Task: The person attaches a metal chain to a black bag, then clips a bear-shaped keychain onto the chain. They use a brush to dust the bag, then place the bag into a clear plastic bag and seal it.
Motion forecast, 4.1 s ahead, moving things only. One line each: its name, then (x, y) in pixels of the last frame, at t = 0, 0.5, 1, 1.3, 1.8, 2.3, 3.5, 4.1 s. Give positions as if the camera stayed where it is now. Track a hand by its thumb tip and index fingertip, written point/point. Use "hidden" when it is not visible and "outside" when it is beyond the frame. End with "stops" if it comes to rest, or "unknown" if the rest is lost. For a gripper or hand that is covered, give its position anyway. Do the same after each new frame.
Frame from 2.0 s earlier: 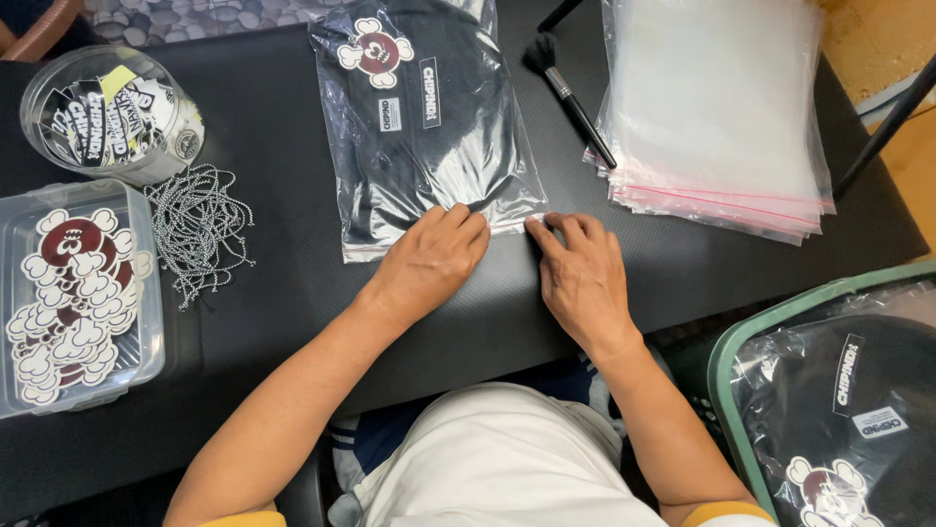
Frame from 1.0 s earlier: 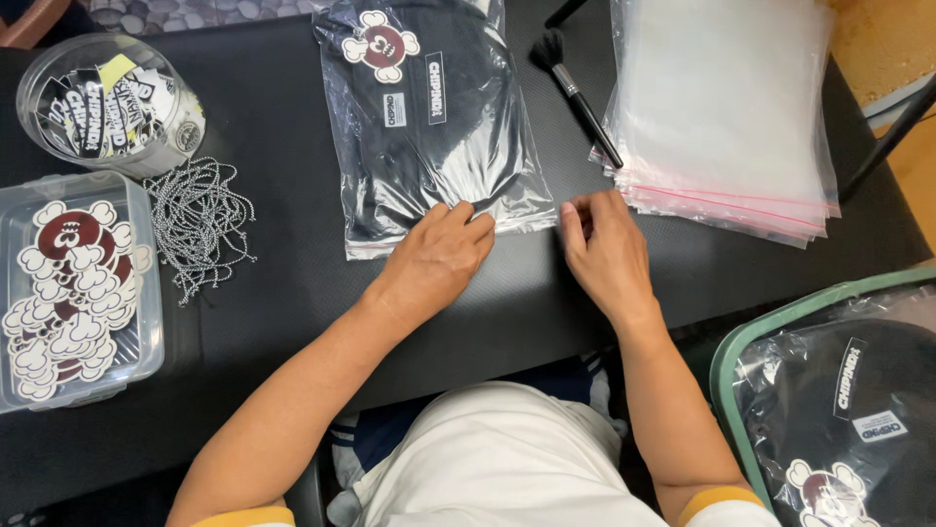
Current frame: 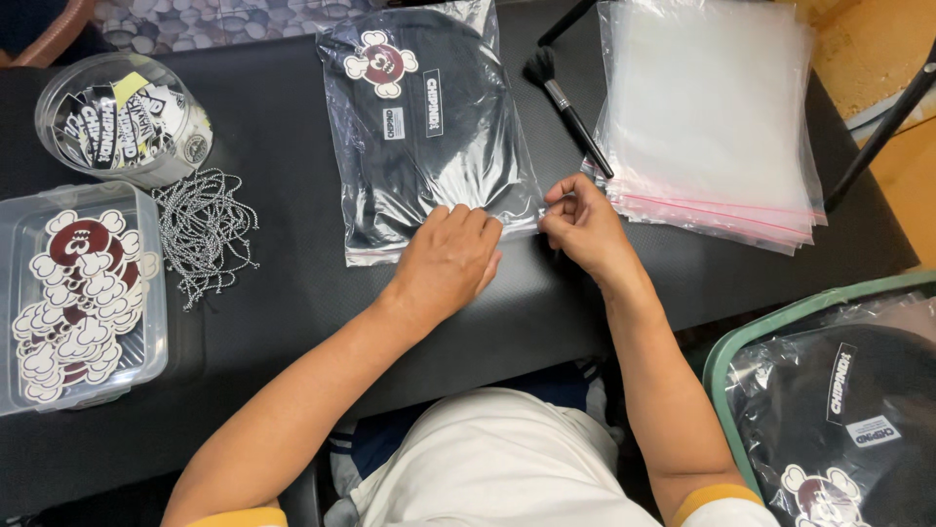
left hand: (499, 249)/(487, 238) (525, 225)/(521, 237) (522, 223)/(525, 236) (504, 226)/(505, 241) (482, 236)/(481, 246) (483, 244)/(481, 250) (367, 257)/(356, 233) (366, 262)/(363, 259)
right hand: (546, 221)/(551, 197) (549, 220)/(551, 200) (548, 227)/(543, 223) (549, 225)/(545, 226) (549, 232)/(543, 231) (555, 257)/(538, 236) (539, 261)/(517, 237) (525, 262)/(505, 239)

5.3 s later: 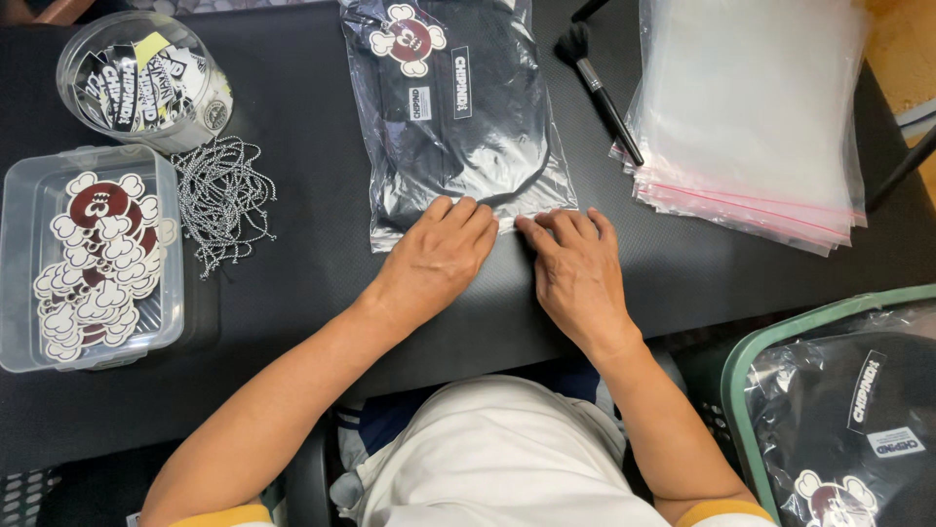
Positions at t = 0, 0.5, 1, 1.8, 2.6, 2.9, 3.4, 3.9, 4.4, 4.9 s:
left hand: (483, 233)/(486, 232) (485, 240)/(485, 244) (484, 243)/(484, 250) (484, 242)/(482, 248) (535, 212)/(532, 222) (540, 208)/(536, 221) (508, 217)/(505, 227) (471, 236)/(469, 244) (474, 236)/(472, 246) (457, 241)/(458, 241)
right hand: (543, 250)/(518, 221) (592, 216)/(594, 196) (568, 200)/(582, 197) (576, 211)/(578, 176) (597, 200)/(588, 181) (562, 218)/(562, 208) (565, 215)/(562, 215) (569, 225)/(563, 221) (543, 245)/(522, 223) (540, 248)/(520, 228)

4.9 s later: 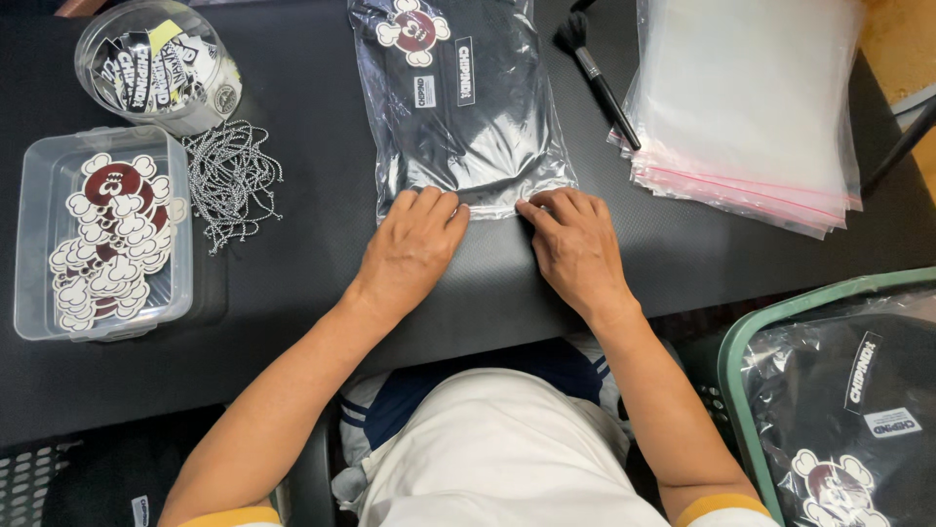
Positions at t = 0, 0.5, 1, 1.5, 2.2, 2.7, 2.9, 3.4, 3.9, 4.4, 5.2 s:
clear zip bag with black item and bear tag: (459, 95) (458, 96) (456, 96) (456, 97) (456, 98) (458, 105) (458, 115) (468, 129) (495, 142) (490, 205) (444, 234)
left hand: (458, 218)/(459, 218) (456, 223)/(452, 229) (383, 201)/(379, 189) (381, 219)/(374, 191) (381, 221)/(377, 194) (398, 222)/(387, 187) (418, 235)/(397, 196) (445, 262)/(417, 210) (433, 172)/(419, 146) (483, 95)/(463, 71) (384, 62)/(370, 38)
right hand: (539, 228)/(519, 208) (538, 229)/(518, 210) (536, 226)/(508, 207) (536, 225)/(507, 211) (539, 234)/(511, 212) (512, 249)/(500, 243) (504, 233)/(475, 244) (514, 208)/(525, 218) (571, 200)/(582, 205) (625, 208)/(627, 208) (450, 91)/(457, 83)

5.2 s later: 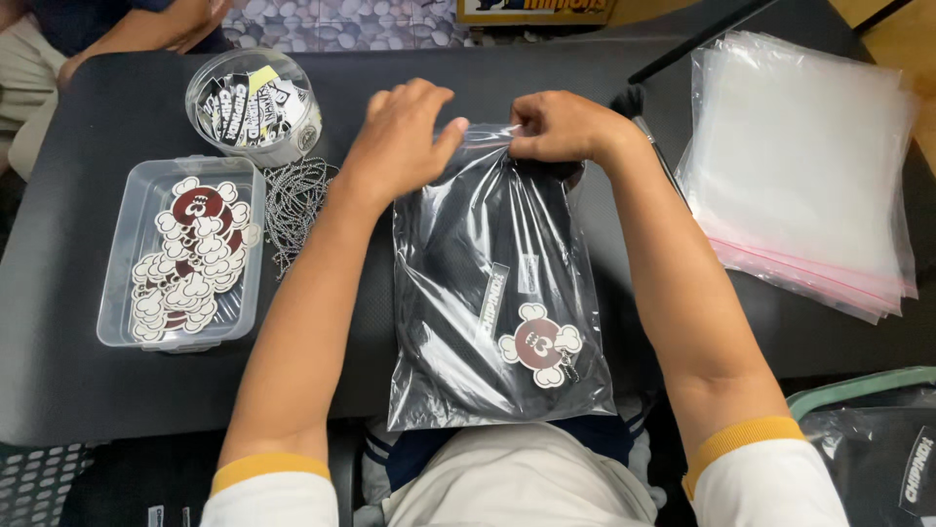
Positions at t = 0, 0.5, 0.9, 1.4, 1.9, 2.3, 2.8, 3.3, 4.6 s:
left hand: (463, 122)/(451, 98) (468, 137)/(456, 135) (482, 123)/(466, 127) (510, 129)/(503, 138) (509, 131)/(508, 134) stops
right hand: (518, 150)/(524, 142) (565, 143)/(559, 124) (559, 140)/(557, 116) (568, 125)/(566, 104) (551, 145)/(553, 121) (565, 126)/(566, 131) (564, 127)/(564, 129) (563, 126)/(563, 129) (556, 125)/(554, 128)

